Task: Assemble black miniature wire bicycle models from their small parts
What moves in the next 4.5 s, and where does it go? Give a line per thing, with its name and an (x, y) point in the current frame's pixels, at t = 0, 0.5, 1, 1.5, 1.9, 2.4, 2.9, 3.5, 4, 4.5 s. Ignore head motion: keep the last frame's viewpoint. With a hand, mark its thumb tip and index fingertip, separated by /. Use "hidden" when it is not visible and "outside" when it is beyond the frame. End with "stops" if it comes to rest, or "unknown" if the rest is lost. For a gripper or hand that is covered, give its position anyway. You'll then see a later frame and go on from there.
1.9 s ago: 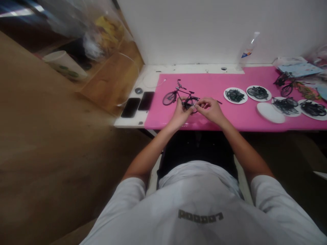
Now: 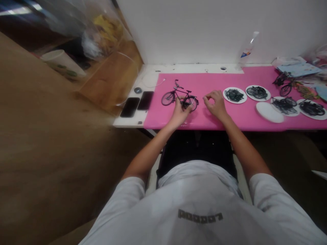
small thin screwdriver: hidden (217, 100) (204, 96) (200, 103) stops
right hand: (204, 98)/(203, 100) (216, 99)/(218, 101) (202, 97)/(205, 98) (195, 107)/(197, 105) (194, 108)/(196, 106) (193, 109)/(196, 107) (195, 108)/(194, 106) (194, 106)/(196, 107) (194, 105)/(197, 105) (196, 102)/(200, 107)

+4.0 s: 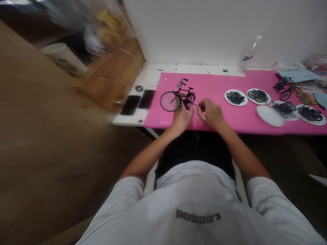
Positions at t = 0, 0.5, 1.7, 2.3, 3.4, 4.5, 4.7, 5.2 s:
right hand: (197, 106)/(199, 105) (198, 102)/(202, 108) (194, 105)/(195, 109) (201, 96)/(198, 112) (196, 101)/(195, 110) (195, 105)/(197, 106) (196, 104)/(197, 106) (198, 102)/(199, 112)

